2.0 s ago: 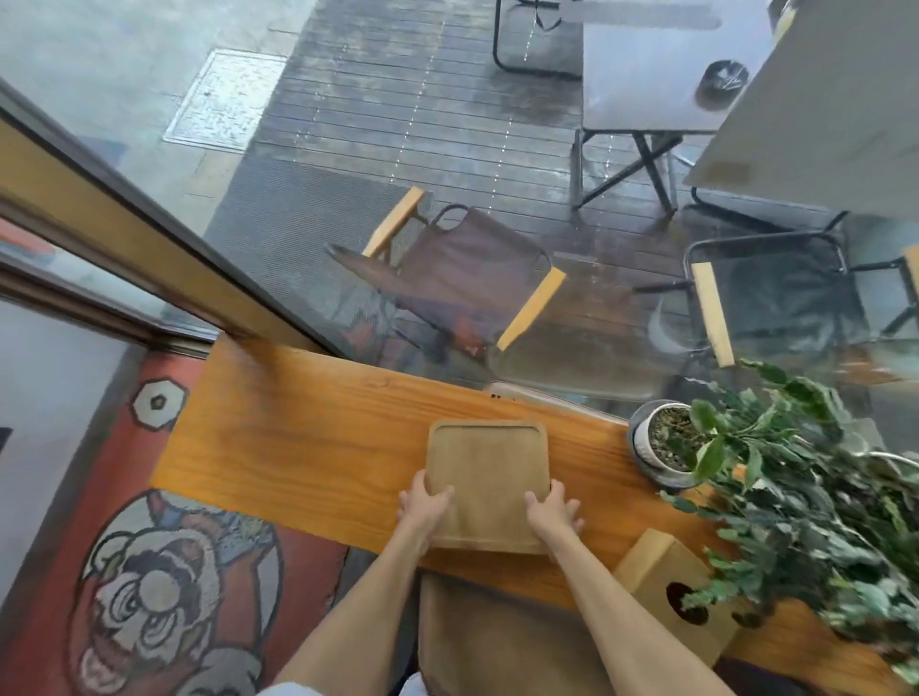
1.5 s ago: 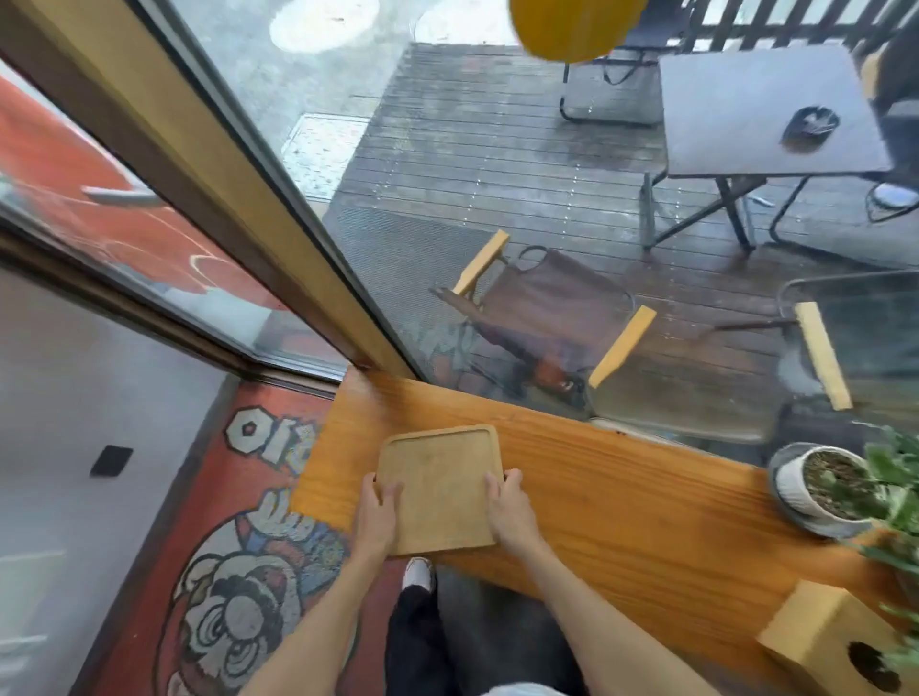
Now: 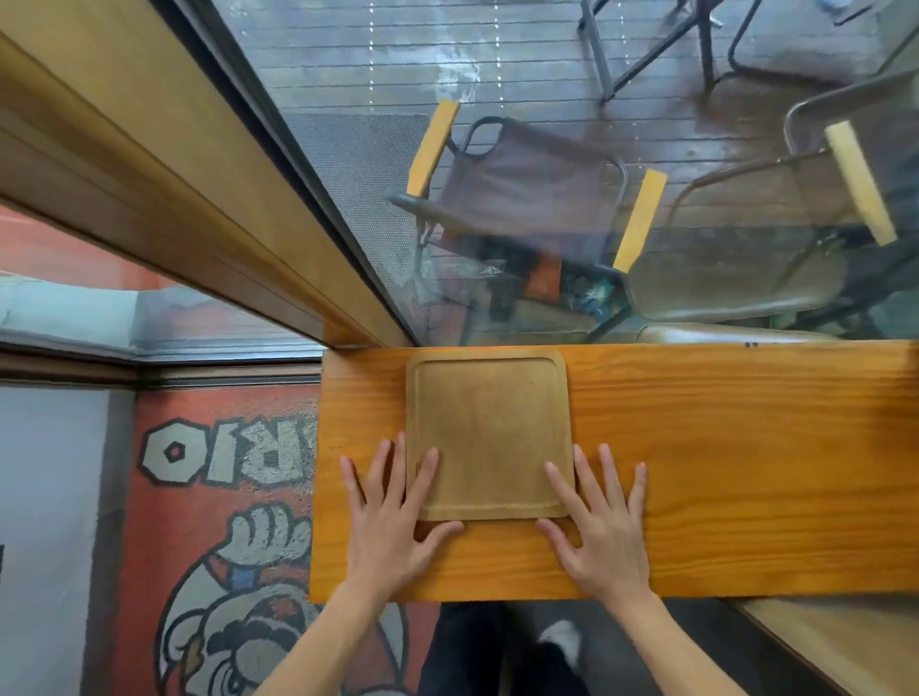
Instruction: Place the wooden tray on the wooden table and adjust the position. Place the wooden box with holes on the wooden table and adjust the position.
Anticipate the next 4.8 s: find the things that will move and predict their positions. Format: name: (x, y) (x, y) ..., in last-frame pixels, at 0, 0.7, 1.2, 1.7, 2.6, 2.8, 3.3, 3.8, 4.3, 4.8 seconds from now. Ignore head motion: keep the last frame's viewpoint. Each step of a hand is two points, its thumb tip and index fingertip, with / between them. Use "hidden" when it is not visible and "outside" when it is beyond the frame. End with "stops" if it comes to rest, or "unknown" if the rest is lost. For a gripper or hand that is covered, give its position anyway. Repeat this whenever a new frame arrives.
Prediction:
square wooden tray: (488, 436) (493, 432) (497, 428) (506, 432) stops
left hand: (461, 524)/(428, 454) (459, 511)/(437, 450) (459, 514)/(439, 449) (452, 512)/(448, 454) (458, 517)/(446, 453) (456, 516)/(446, 453) (455, 522)/(447, 457) (482, 530)/(480, 494) (799, 517)/(776, 543) outside
right hand: (538, 518)/(550, 465) (545, 512)/(554, 457) (552, 505)/(563, 454) (549, 514)/(569, 457) (552, 510)/(570, 459) (552, 511)/(570, 460) (552, 515)/(568, 461) (647, 548)/(622, 526) outside outside

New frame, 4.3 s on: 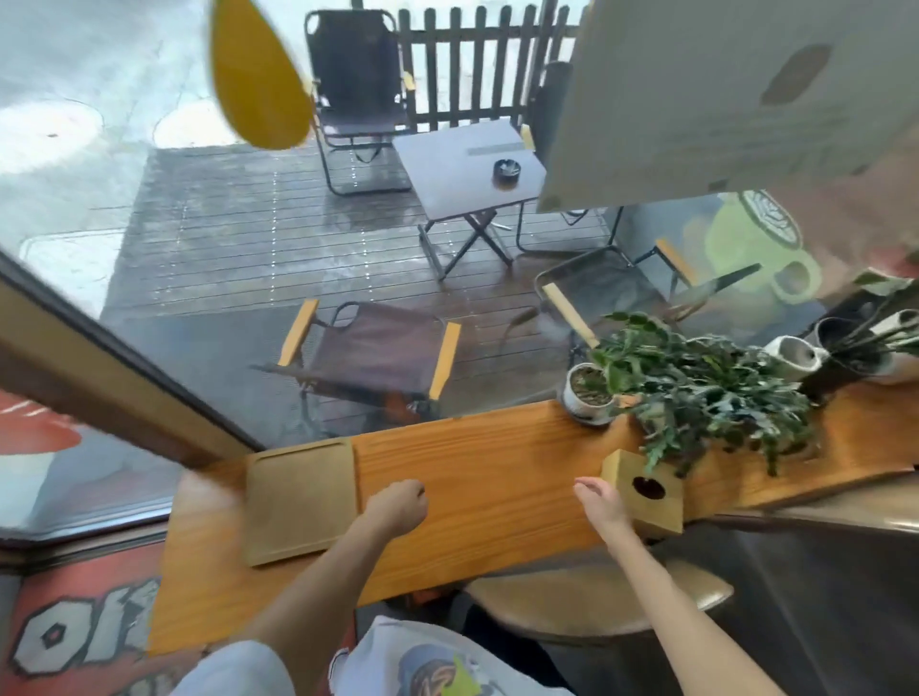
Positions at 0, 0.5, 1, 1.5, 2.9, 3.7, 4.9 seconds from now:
wooden box with oval hole: (643, 492) (622, 502) (573, 486) (384, 477) (241, 533) (250, 491) (242, 490)
left hand: (421, 492)/(418, 511) (622, 490)/(602, 483) (585, 483)/(576, 464) (360, 489)/(365, 479) (149, 559)/(161, 535) (172, 501)/(175, 479) (162, 502)/(164, 477)
right hand: (579, 485)/(576, 484) (662, 485)/(690, 494) (617, 477)/(626, 476) (395, 466)/(404, 452) (198, 542)/(226, 506) (225, 488)/(250, 460) (216, 484)/(239, 454)

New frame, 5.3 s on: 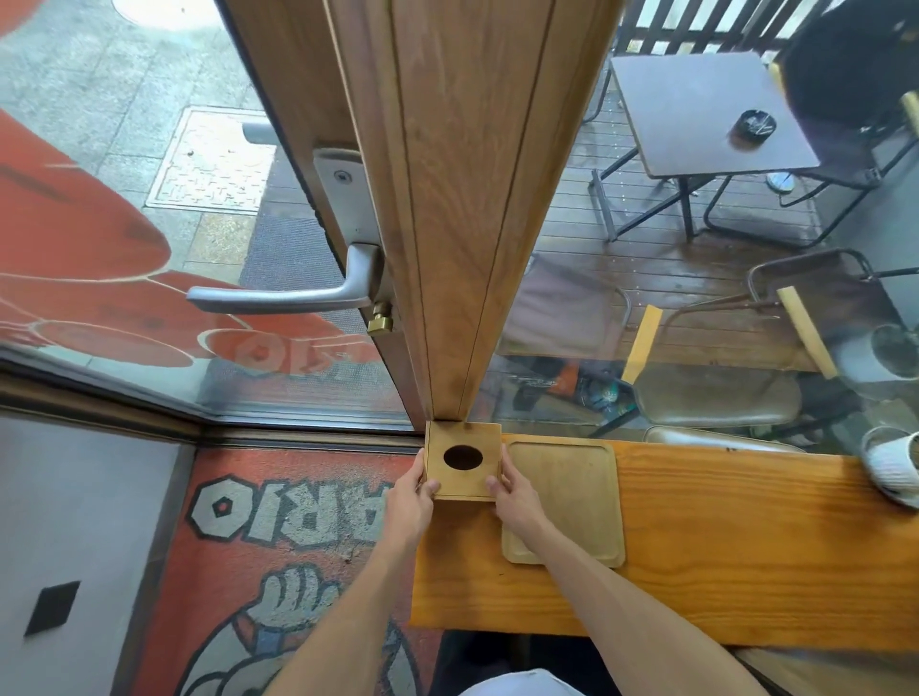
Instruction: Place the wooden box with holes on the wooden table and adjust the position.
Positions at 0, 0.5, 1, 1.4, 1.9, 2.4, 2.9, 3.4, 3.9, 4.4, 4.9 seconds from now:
left hand: (433, 481)/(426, 449) (441, 478)/(413, 440) (461, 474)/(418, 439) stops
right hand: (487, 477)/(502, 442) (556, 478)/(568, 464) (589, 522)/(622, 483) (587, 521)/(613, 478) (588, 524)/(613, 482) (590, 523)/(614, 482) (591, 519)/(614, 485) (482, 465)/(502, 436) (486, 488)/(509, 446) (531, 469)/(546, 450) (589, 507)/(615, 486)

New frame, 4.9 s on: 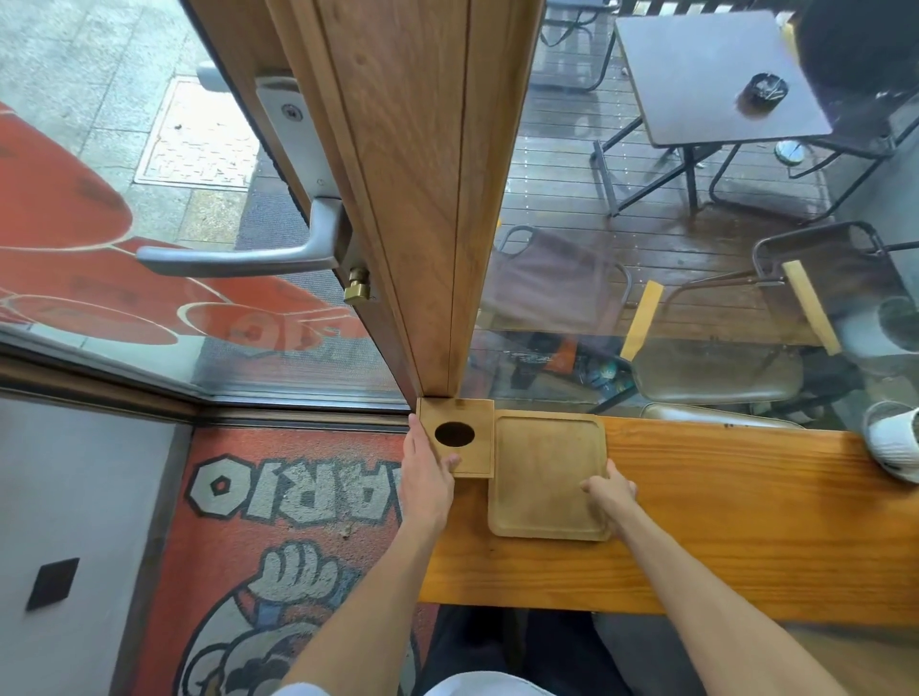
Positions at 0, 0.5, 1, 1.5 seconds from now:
right hand: (582, 484)/(609, 463) (582, 485)/(610, 462) (473, 466)/(476, 428) (473, 478)/(469, 429)

